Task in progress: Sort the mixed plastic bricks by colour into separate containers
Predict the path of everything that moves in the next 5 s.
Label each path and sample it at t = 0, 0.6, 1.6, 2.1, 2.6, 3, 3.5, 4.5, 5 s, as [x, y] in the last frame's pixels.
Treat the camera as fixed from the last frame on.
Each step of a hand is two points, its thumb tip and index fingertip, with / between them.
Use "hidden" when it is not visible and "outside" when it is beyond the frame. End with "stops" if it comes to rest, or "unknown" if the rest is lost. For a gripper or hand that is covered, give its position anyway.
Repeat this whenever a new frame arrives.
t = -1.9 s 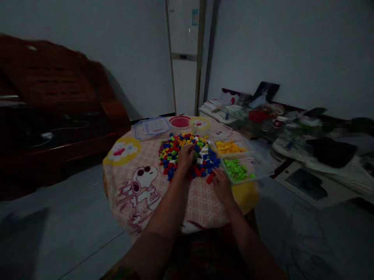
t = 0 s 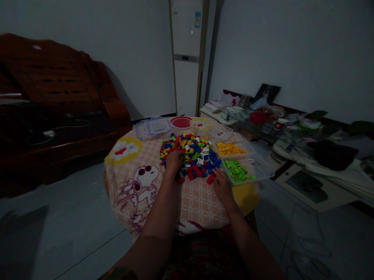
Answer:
yellow plastic brick: hidden hidden [183, 153] [183, 145] [222, 145] hidden hidden hidden hidden
left hand: [180, 158]/[184, 153] [211, 153]/[213, 150] [185, 158]/[188, 155] [187, 152]/[188, 151] [218, 152]/[223, 142] [191, 156]/[195, 153] [192, 159]/[191, 157] [187, 160]/[190, 160] [191, 161]/[190, 159]

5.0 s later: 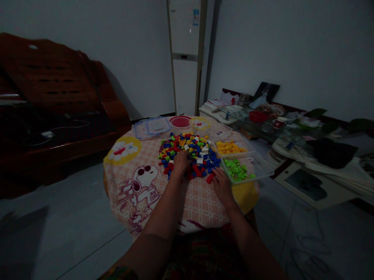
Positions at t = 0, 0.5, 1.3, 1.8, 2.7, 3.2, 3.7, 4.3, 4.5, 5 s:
green plastic brick: hidden hidden hidden hidden [194, 155] [195, 154] [225, 158] hidden hidden hidden
left hand: [190, 161]/[189, 158] [187, 153]/[188, 152] [195, 153]/[198, 151] [194, 159]/[196, 156] [192, 157]/[197, 154] [194, 158]/[196, 155] [219, 163]/[225, 153] [189, 155]/[191, 151] [186, 154]/[188, 149] [195, 160]/[196, 159]

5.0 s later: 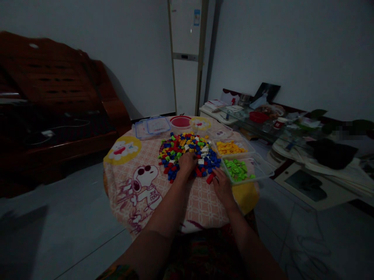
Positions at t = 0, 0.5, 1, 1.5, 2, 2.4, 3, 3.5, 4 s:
left hand: [195, 160]/[196, 159] [194, 156]/[194, 153] [207, 152]/[209, 143] [173, 150]/[175, 148] [180, 156]/[179, 152] [181, 153]/[179, 149] [213, 160]/[216, 155] [185, 156]/[182, 154] [186, 154]/[185, 151]

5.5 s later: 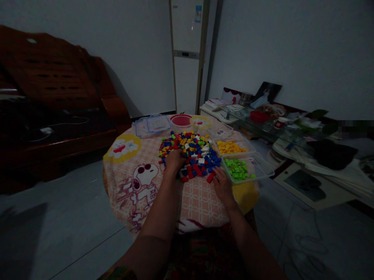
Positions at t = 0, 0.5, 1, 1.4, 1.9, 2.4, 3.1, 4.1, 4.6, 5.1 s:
green plastic brick: [181, 159] [184, 157] [218, 158] hidden hidden hidden hidden hidden hidden hidden
left hand: [183, 160]/[183, 156] [184, 158]/[185, 155] [214, 160]/[216, 157] [195, 157]/[198, 154] [178, 166]/[185, 162] [181, 161]/[185, 160] [181, 163]/[184, 160] [209, 161]/[213, 156] [180, 165]/[185, 163] [189, 158]/[191, 156]

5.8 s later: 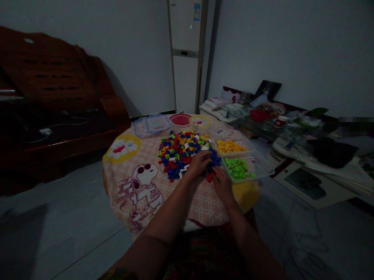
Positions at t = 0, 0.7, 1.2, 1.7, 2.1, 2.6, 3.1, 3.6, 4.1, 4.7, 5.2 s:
green plastic brick: hidden [166, 153] [174, 149] [222, 159] hidden hidden hidden hidden hidden hidden hidden
yellow plastic brick: hidden hidden hidden [161, 154] [161, 154] [160, 154] [164, 153] [182, 150] [193, 151] hidden hidden
left hand: [209, 160]/[213, 153] [171, 155]/[168, 153] [175, 149]/[176, 148] [219, 162]/[221, 157] [186, 151]/[187, 146] [164, 157]/[163, 155] [166, 156]/[165, 154] [184, 152]/[184, 149] [196, 152]/[195, 154] [214, 160]/[217, 154] [217, 166]/[221, 165]

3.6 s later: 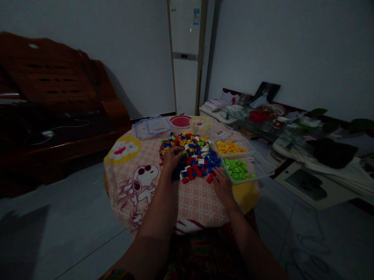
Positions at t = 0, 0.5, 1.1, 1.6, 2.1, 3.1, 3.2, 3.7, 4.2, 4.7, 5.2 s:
yellow plastic brick: [182, 151] [193, 152] hidden hidden hidden hidden hidden hidden hidden hidden hidden
green plastic brick: hidden hidden hidden hidden hidden hidden hidden [184, 157] [191, 156] [227, 160] hidden
left hand: [184, 153]/[184, 150] [196, 153]/[195, 155] [214, 161]/[217, 155] [217, 167]/[220, 166] [222, 173]/[220, 170] [223, 162]/[226, 154] [214, 158]/[217, 153] [183, 160]/[187, 158] [189, 158]/[192, 155] [222, 163]/[227, 159] [185, 154]/[187, 150]
right hand: [215, 177]/[210, 169] [215, 177]/[210, 169] [215, 176]/[211, 169] [219, 177]/[214, 173] [218, 181]/[214, 183] [219, 180]/[216, 183] [219, 179]/[215, 182] [217, 178]/[211, 173] stops

